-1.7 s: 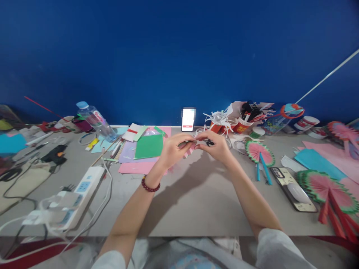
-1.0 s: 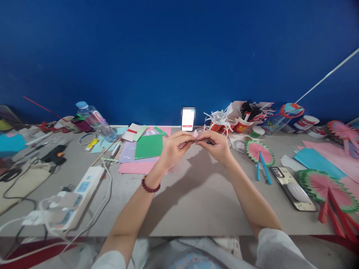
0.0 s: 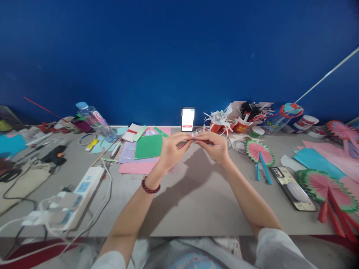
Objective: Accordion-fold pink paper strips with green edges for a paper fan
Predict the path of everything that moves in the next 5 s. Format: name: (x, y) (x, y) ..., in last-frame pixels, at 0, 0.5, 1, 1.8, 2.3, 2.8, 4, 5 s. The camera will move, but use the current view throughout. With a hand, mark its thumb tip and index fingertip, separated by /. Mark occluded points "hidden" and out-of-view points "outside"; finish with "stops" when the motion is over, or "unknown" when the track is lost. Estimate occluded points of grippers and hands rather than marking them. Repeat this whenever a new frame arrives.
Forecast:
pink pleated paper strip with green edges: (194, 138) (188, 144) (190, 147) (189, 149) (191, 143) (192, 153) stops
right hand: (196, 142)/(194, 140) (196, 142)/(194, 142) (197, 144)/(194, 145) (196, 144)/(195, 141) (197, 143)/(197, 143) (194, 146)/(194, 141) (192, 146)/(188, 144) (192, 145)/(189, 146)

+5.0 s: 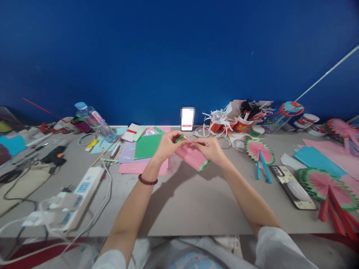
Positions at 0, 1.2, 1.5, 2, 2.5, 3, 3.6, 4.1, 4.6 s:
pink pleated paper strip with green edges: (192, 155) (191, 151) (189, 152) (189, 150) (190, 149) (187, 149) stops

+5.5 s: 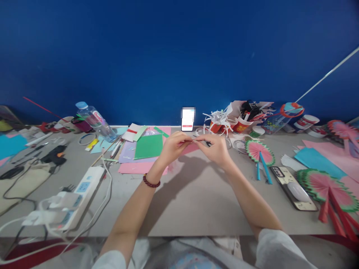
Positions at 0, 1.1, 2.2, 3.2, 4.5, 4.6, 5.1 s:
left hand: (192, 142)/(193, 142) (190, 139)/(191, 140) (191, 140)/(192, 139) (195, 145)/(195, 145) (193, 146)/(197, 145) (192, 146)/(195, 146) (187, 138)/(185, 135)
right hand: (196, 141)/(193, 141) (197, 140)/(192, 140) (196, 140)/(194, 139) (193, 147)/(197, 142) (193, 145)/(195, 145) (193, 145)/(195, 145) (190, 148)/(186, 140)

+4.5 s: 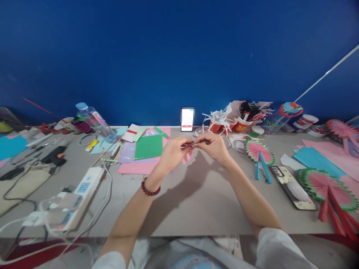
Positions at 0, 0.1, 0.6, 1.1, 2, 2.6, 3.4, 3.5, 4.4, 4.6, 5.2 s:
pink pleated paper strip with green edges: (188, 153) (190, 153) (187, 154) (187, 153) (188, 155) (189, 153) (188, 150) (188, 150) (190, 147) stops
left hand: (193, 146)/(196, 145) (191, 146)/(195, 146) (187, 138)/(185, 135) (187, 137)/(184, 135) (186, 140)/(185, 139) (187, 144)/(186, 141) (184, 141)/(185, 143) (184, 141)/(185, 143) (187, 140)/(186, 144) (187, 140)/(186, 143) (184, 139)/(186, 143)
right hand: (193, 145)/(195, 145) (193, 145)/(195, 145) (189, 148)/(185, 140) (190, 145)/(185, 142) (190, 146)/(186, 146) (191, 146)/(187, 149) (192, 145)/(190, 147) (192, 144)/(191, 147) (194, 144)/(192, 145) (194, 144)/(193, 146) (195, 145)/(191, 143)

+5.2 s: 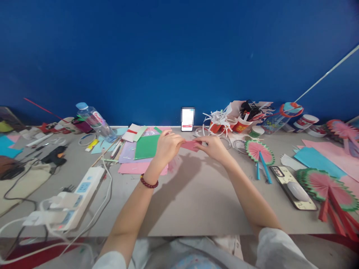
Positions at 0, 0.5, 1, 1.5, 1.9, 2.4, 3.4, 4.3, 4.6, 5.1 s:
left hand: (184, 139)/(186, 143) (184, 141)/(185, 145) (188, 143)/(190, 147) (186, 144)/(190, 147) (189, 139)/(191, 141) (190, 139)/(194, 135) (190, 140)/(191, 139) (190, 139)/(194, 140) (193, 141)/(195, 141) (194, 142)/(195, 141)

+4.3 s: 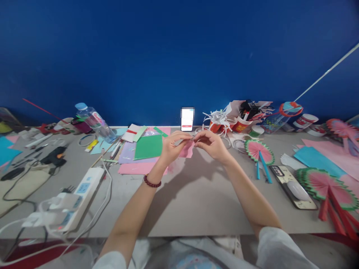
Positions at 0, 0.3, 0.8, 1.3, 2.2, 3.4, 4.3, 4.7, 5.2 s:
pink pleated paper strip with green edges: (187, 149) (187, 147) (191, 144) (190, 145) (195, 143) (192, 149) stops
left hand: (190, 140)/(193, 140) (193, 141)/(195, 141) (194, 142)/(195, 141) (193, 141)/(195, 140) (198, 145)/(197, 135) (194, 142)/(194, 140) (187, 136)/(184, 133) stops
right hand: (194, 144)/(194, 140) (193, 144)/(195, 141) (194, 142)/(195, 140) (195, 141)/(196, 139) (198, 138)/(196, 137) (193, 142)/(192, 140) stops

